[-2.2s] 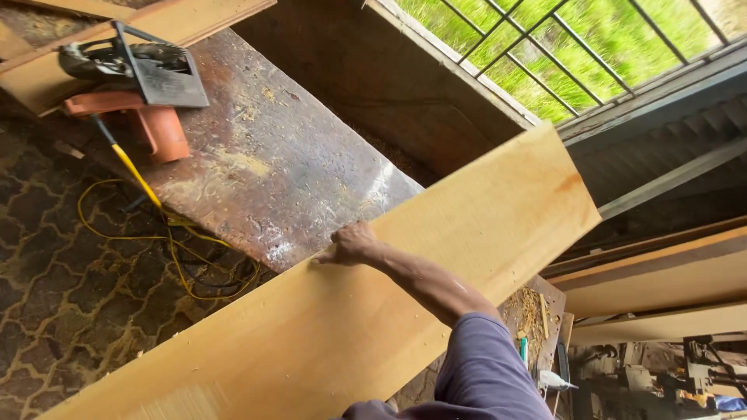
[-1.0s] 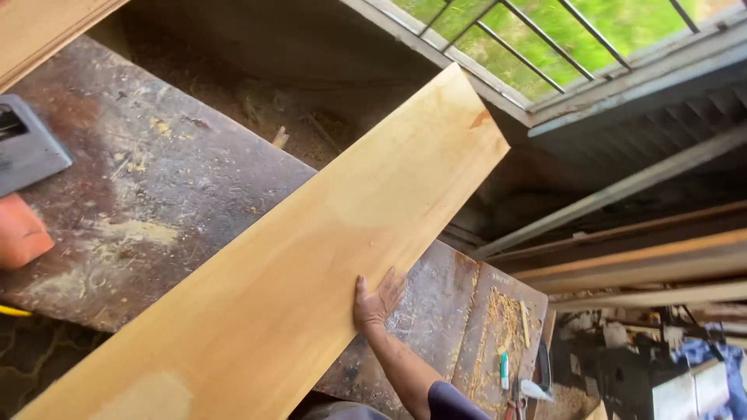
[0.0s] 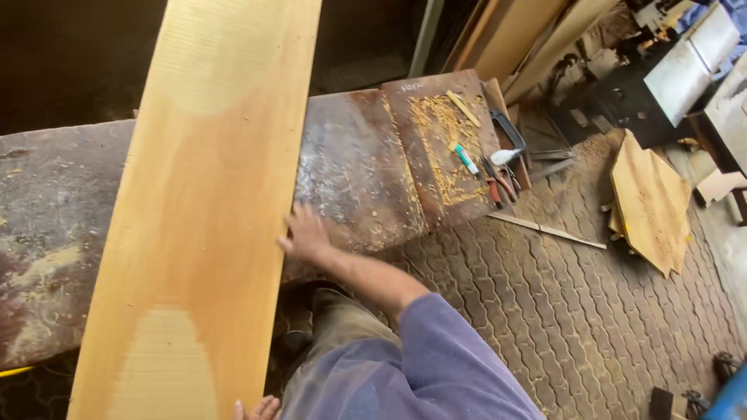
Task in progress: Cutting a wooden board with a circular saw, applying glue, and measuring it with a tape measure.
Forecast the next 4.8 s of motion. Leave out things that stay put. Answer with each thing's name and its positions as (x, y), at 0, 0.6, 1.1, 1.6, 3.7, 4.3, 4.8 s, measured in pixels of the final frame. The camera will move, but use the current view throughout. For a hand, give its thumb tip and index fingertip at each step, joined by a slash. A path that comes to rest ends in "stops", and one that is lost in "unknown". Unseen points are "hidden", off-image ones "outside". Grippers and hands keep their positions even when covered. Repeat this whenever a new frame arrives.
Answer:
long pale wooden board: (169, 301) (169, 309) (156, 324) (156, 324) (160, 315) (165, 313) (172, 310)
left hand: (239, 394)/(274, 394) (282, 374)/(286, 382) (316, 358)/(303, 370) (341, 383)/(330, 402) unknown
right hand: (280, 240)/(286, 210) (428, 343)/(435, 350) (431, 323)/(434, 321) (418, 258)/(424, 258) (275, 230)/(286, 237) (272, 219)/(287, 227) (278, 238)/(292, 238)

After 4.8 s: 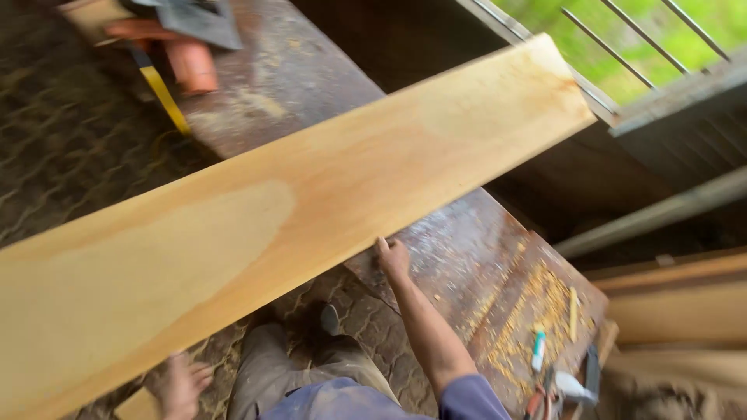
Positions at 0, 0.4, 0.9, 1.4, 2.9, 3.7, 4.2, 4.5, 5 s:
left hand: (178, 354)/(188, 359) (241, 411)/outside outside outside unknown
right hand: (378, 238)/(382, 249) (341, 346)/(344, 338) (305, 352)/(310, 340) outside outside outside outside outside outside

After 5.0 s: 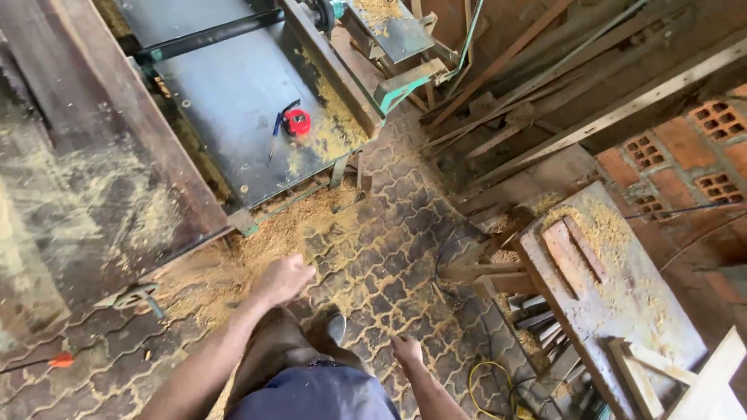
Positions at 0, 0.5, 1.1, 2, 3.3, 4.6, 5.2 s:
red tape measure: (296, 121) (305, 113) (172, 143) (334, 417) hidden outside outside
blue pen: (275, 132) (277, 135) (280, 139) outside outside outside outside
left hand: (313, 270)/(302, 277) (307, 124)/(305, 125) (164, 134)/(168, 135) outside outside outside outside
right hand: (391, 337)/(391, 345) (317, 212)/(325, 210) (277, 150)/(286, 159) outside outside outside outside

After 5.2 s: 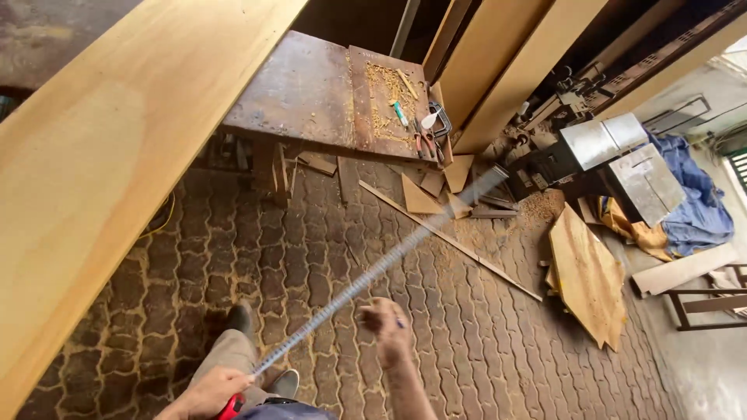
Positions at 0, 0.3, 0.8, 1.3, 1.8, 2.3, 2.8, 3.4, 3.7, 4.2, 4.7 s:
red tape measure: (231, 407) (225, 327) (250, 203) (259, 147) (259, 87) (252, 84) (264, 158) (93, 372) (82, 365) hidden hidden
blue pen: (398, 322) (324, 285) (319, 193) (351, 118) (347, 115) (348, 107) (346, 109) (305, 150) hidden hidden hidden
left hand: (251, 384)/(244, 399) (234, 301)/(234, 316) (252, 181)/(256, 196) (258, 126)/(264, 136) (262, 72)/(263, 81) (256, 69)/(258, 80) (259, 139)/(259, 152) (81, 341)/(84, 367) (62, 334)/(55, 340) (67, 345)/(68, 358) (49, 362)/(65, 383)
right hand: (384, 301)/(374, 300) (308, 275)/(300, 283) (301, 188)/(299, 192) (346, 110)/(347, 98) (344, 111)/(349, 96) (344, 104)/(349, 88) (341, 103)/(343, 87) (295, 144)/(299, 138) (293, 242)/(295, 241) (323, 254)/(328, 257) (316, 253)/(320, 251)

